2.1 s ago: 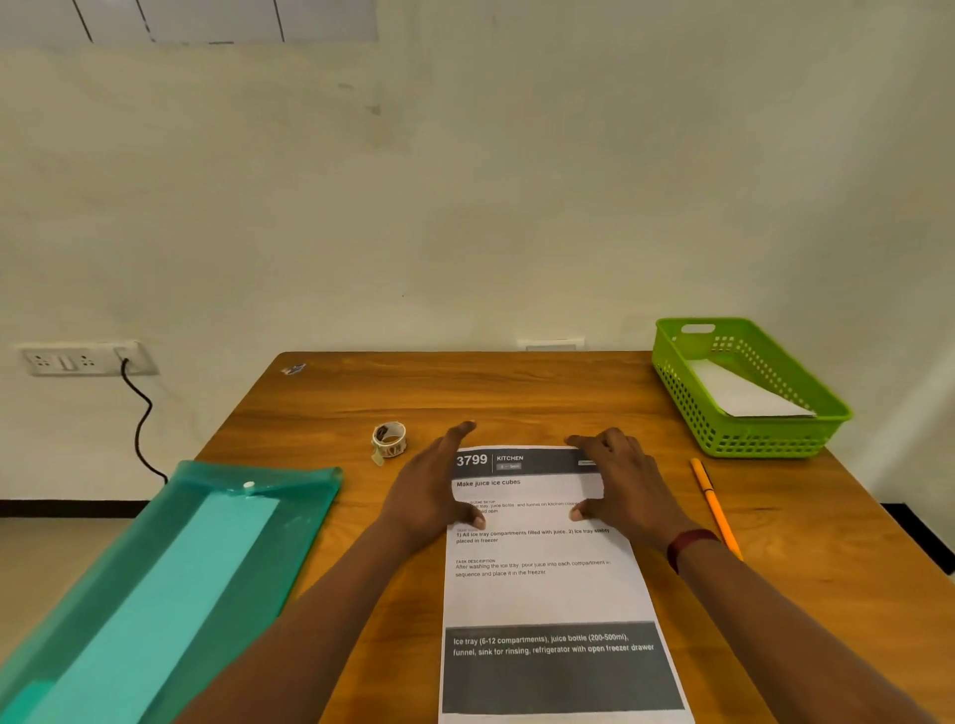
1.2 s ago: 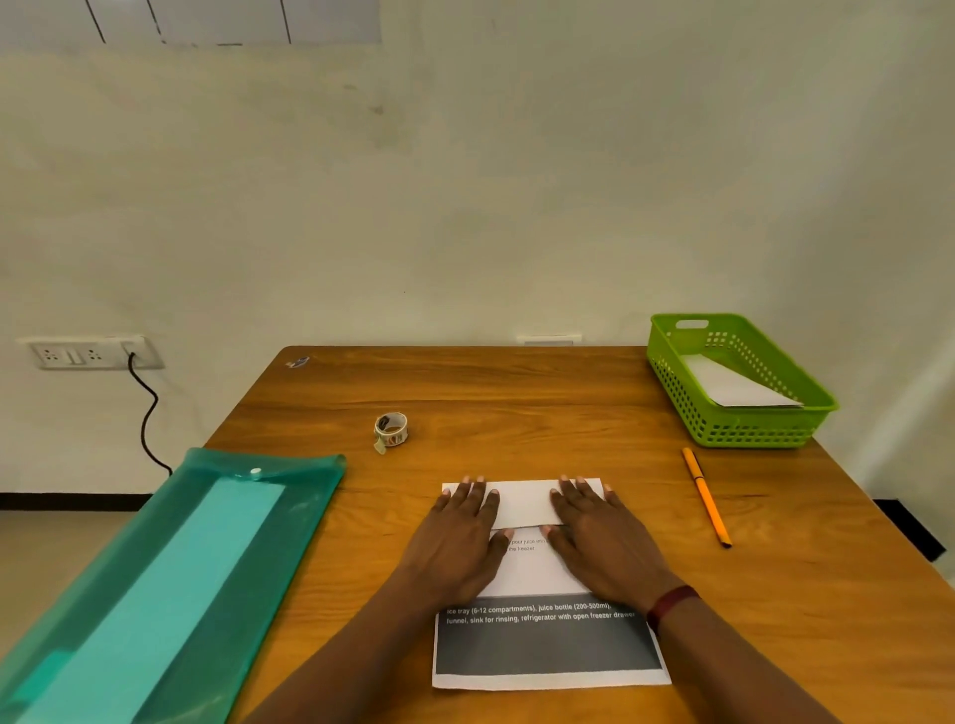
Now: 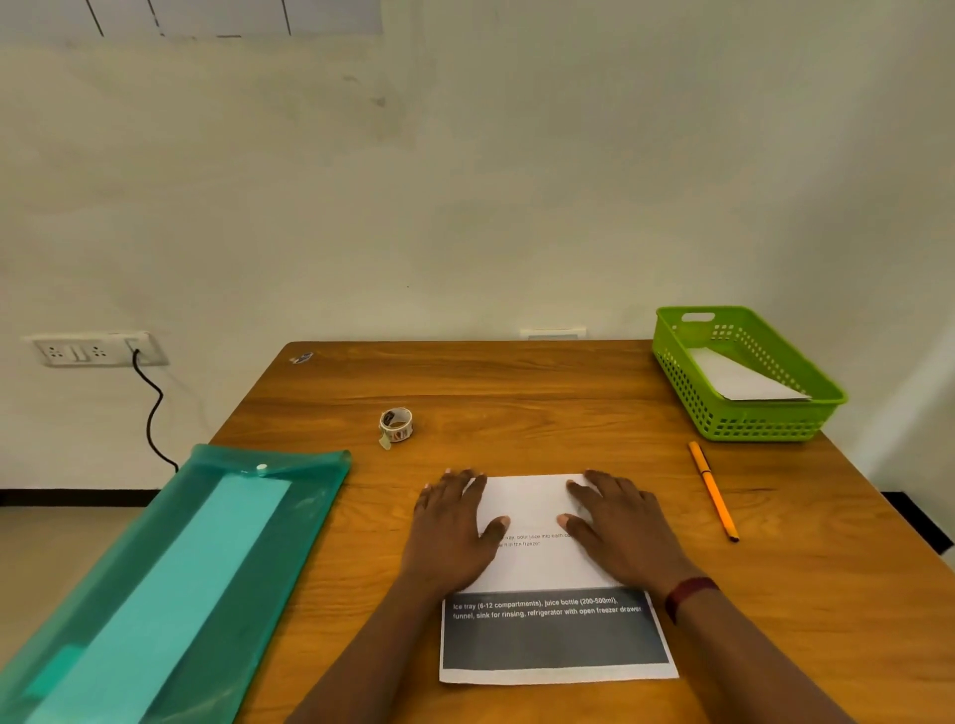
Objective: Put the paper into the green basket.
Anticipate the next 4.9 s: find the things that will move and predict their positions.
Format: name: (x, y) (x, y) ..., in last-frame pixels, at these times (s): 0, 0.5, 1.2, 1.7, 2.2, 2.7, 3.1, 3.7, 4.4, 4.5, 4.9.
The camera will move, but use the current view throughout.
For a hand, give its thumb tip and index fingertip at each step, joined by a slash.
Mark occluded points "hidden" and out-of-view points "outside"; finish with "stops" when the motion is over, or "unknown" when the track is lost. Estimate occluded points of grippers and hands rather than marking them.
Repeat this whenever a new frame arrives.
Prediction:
printed paper sheet: (540, 572) (546, 573) (542, 566) (531, 553) (526, 552) (525, 551) (527, 551) (530, 550) (527, 537) (526, 532) (526, 528)
left hand: (504, 511)/(481, 466) (495, 526)/(493, 464) (499, 525)/(482, 470) (463, 501)/(474, 492) (500, 539)/(487, 490) (504, 529)/(497, 485) (499, 529)/(476, 476) (489, 540)/(479, 462) (471, 502)/(480, 491) (468, 507)/(481, 499) (482, 545)/(488, 500)
right hand: (559, 512)/(568, 477) (557, 522)/(557, 461) (557, 523)/(568, 461) (577, 507)/(568, 488) (550, 540)/(553, 485) (515, 543)/(518, 485) (544, 531)/(559, 479) (541, 534)/(550, 467) (557, 498)/(562, 489) (561, 506)/(561, 498) (547, 547)/(552, 502)

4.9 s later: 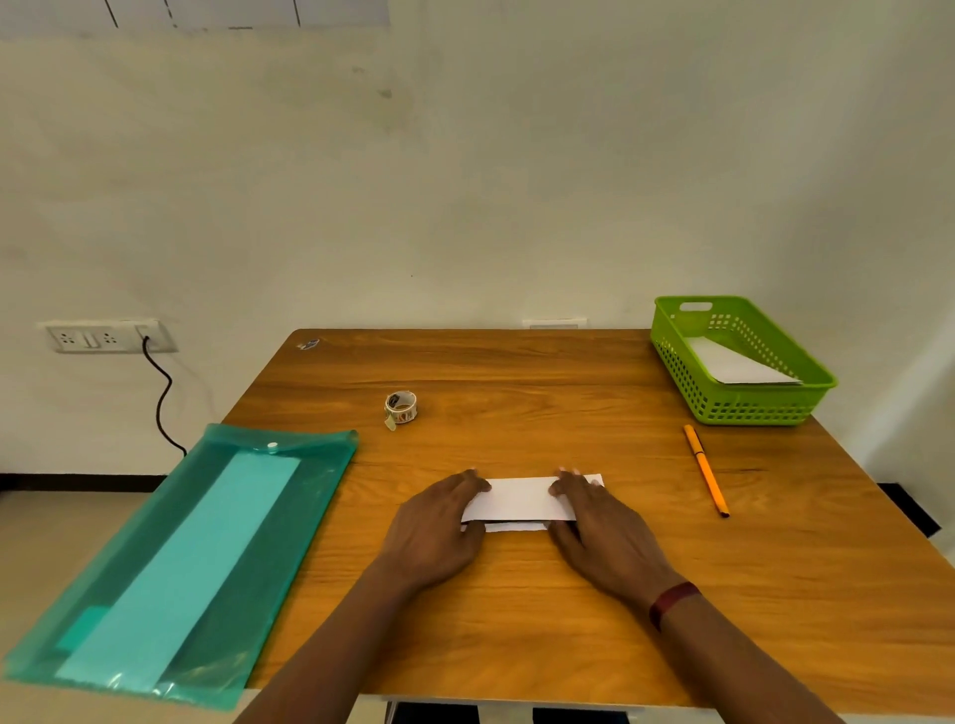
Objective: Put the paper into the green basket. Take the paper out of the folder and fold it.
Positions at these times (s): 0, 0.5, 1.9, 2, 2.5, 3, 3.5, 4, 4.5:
white envelope: (195, 555) (195, 555) (195, 555) (195, 555) (195, 555) (195, 555) (195, 555) (200, 549) (203, 468)
teal plastic folder: (200, 549) (200, 549) (200, 549) (200, 549) (200, 549) (225, 564) (239, 557) stops
left hand: (483, 518)/(490, 477) (508, 519)/(498, 474) (427, 490)/(399, 433) (393, 485)/(364, 431) (196, 504)/(165, 488) (170, 518)/(152, 530) (161, 514)/(144, 513) (162, 513)/(141, 511) (182, 511)/(152, 519)
right hand: (545, 520)/(551, 479) (502, 535)/(515, 476) (475, 512)/(489, 451) (438, 510)/(451, 448) (273, 529)/(289, 482) (274, 471)/(277, 450) (295, 443)/(295, 441) (305, 442)/(297, 452) (293, 384)/(278, 380)

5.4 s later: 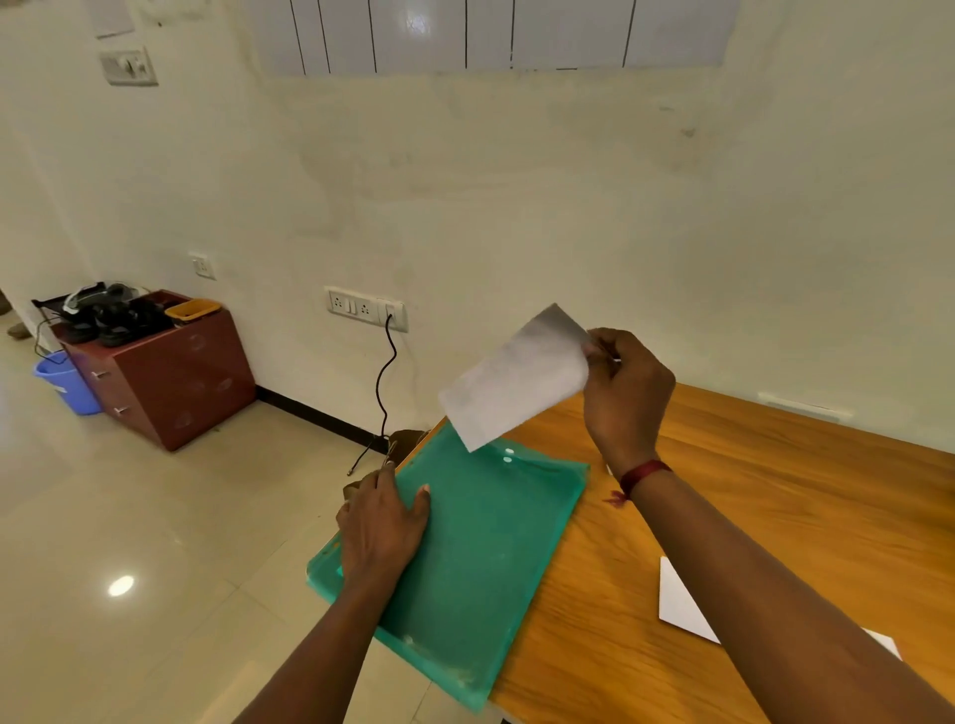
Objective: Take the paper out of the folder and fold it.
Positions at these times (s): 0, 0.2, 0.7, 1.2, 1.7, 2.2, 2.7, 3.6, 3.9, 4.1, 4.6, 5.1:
white envelope: (519, 379) (533, 418) (657, 524) (772, 592) (787, 598) (788, 599) (832, 606) (806, 613) (806, 614) (806, 617) (785, 599) (803, 606)
teal plastic folder: (458, 549) (456, 552) (432, 531) stops
left hand: (425, 483)/(391, 465) (422, 471)/(392, 440) (636, 568)/(616, 468) (752, 648)/(748, 531) (752, 649)/(744, 541) (748, 635)/(741, 540) (764, 622)/(752, 532) (703, 604)/(736, 534) (704, 604)/(734, 533) (717, 608)/(734, 534) (696, 604)/(743, 526) (765, 639)/(743, 532)
right hand: (601, 347)/(594, 339) (637, 403)/(640, 400) (744, 540)/(748, 532) (843, 616)/(849, 602) (838, 637)/(860, 607) (876, 680)/(872, 615) (888, 641)/(879, 637) (873, 684)/(860, 643) (867, 683)/(856, 646) (836, 680)/(835, 633) (862, 655)/(851, 629) (893, 624)/(894, 595)

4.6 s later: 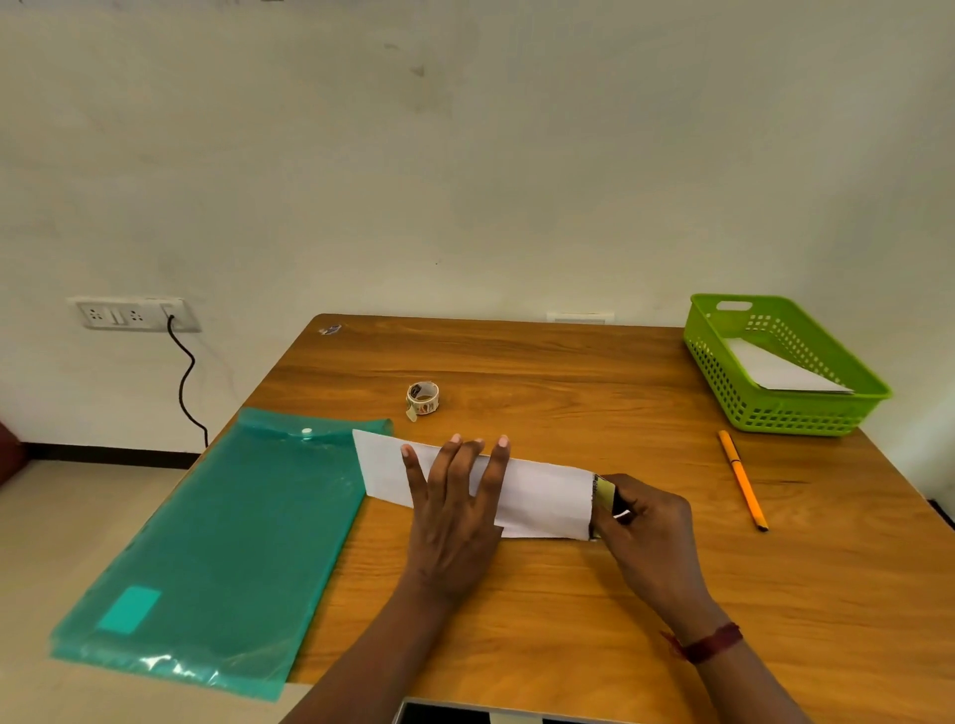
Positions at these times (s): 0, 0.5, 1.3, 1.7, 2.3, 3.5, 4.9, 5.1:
printed paper sheet: (522, 534) (522, 534) (553, 502) (597, 499) (649, 479) (620, 483) (613, 482) (607, 489)
white envelope: (480, 487) (500, 487) (448, 466) (443, 468) (435, 465) (448, 472) stops
left hand: (484, 511)/(494, 433) (533, 519)/(501, 437) (472, 495)/(461, 421) (450, 496)/(457, 421) (440, 499)/(447, 418) (445, 509)/(463, 422) (481, 522)/(470, 428) (492, 522)/(486, 434)
right hand: (592, 503)/(578, 487) (617, 470)/(613, 448) (548, 522)/(561, 483) (590, 518)/(603, 477) (624, 498)/(649, 471) (617, 459)/(611, 454) (632, 462)/(632, 455) (608, 478)/(609, 465)

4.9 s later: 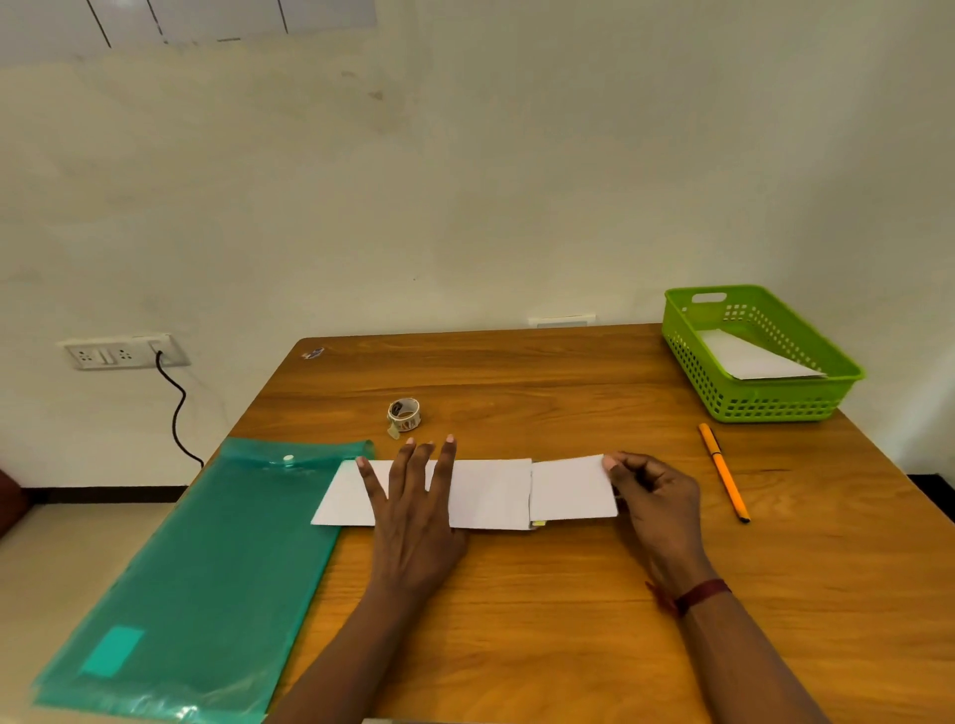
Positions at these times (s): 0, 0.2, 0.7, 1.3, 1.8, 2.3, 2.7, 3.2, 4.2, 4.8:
printed paper sheet: (560, 490) (550, 496) (559, 486) (588, 477) hidden hidden hidden hidden hidden hidden
white envelope: (430, 493) (424, 493) (432, 488) (471, 489) (488, 484) (498, 465) (509, 418) (518, 430) (522, 435) (547, 393)
left hand: (465, 535)/(446, 442) (476, 534)/(462, 447) (484, 521)/(465, 425) (522, 523)/(500, 425) (545, 512)/(511, 417) (555, 493)/(510, 394) (564, 433)/(492, 358) (514, 346)/(516, 329) (494, 315)/(501, 322) (477, 361)/(470, 343)
right hand: (608, 463)/(607, 456) (585, 481)/(586, 468) (594, 480)/(601, 444) (597, 468)/(596, 460) (594, 469)/(594, 455) (581, 459)/(585, 428) (579, 385)/(630, 313) (572, 344)/(567, 305) (585, 325)/(596, 269) (589, 416)/(580, 395)

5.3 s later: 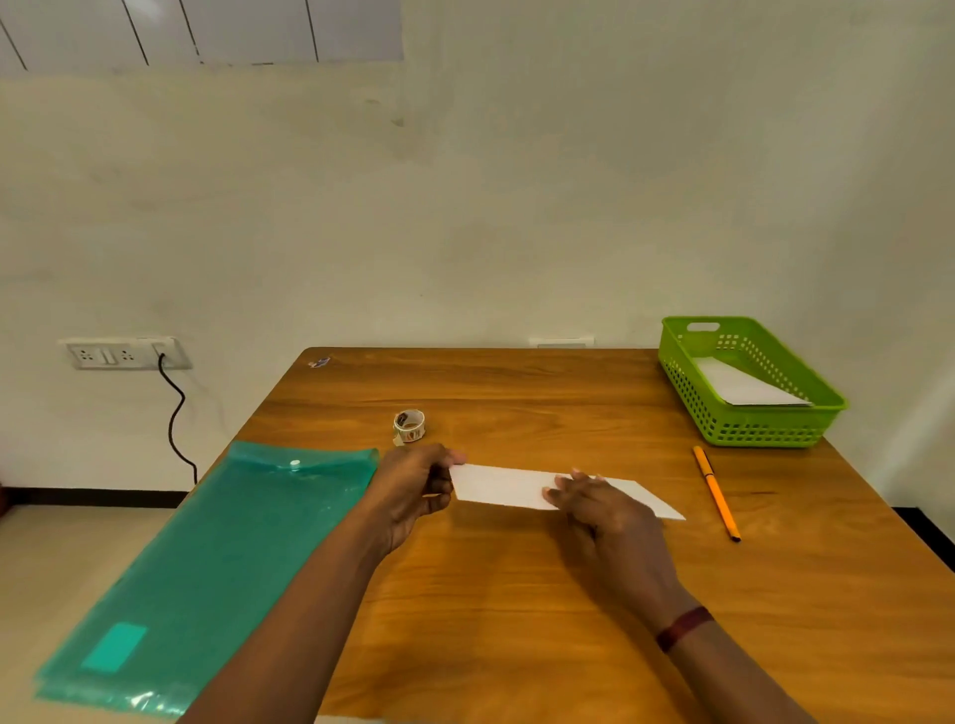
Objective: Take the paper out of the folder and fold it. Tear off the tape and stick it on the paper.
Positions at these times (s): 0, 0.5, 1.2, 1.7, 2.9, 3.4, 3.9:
white envelope: (555, 490) (540, 525) stops
small tape roll: (409, 425) (409, 425) (409, 425) (409, 425) (413, 419) (521, 473) (548, 509)
left hand: (448, 470)/(464, 467) (436, 496)/(435, 478) (507, 520)/(496, 476) (513, 522)/(500, 475) (410, 437)/(413, 413) (534, 478)/(530, 477) (562, 510)/(557, 521)
right hand: (570, 524)/(548, 493) (519, 558)/(525, 507) (522, 532)/(531, 485) (550, 531)/(570, 477) (568, 512)/(578, 502) (563, 515)/(572, 486) (576, 517)/(568, 491)

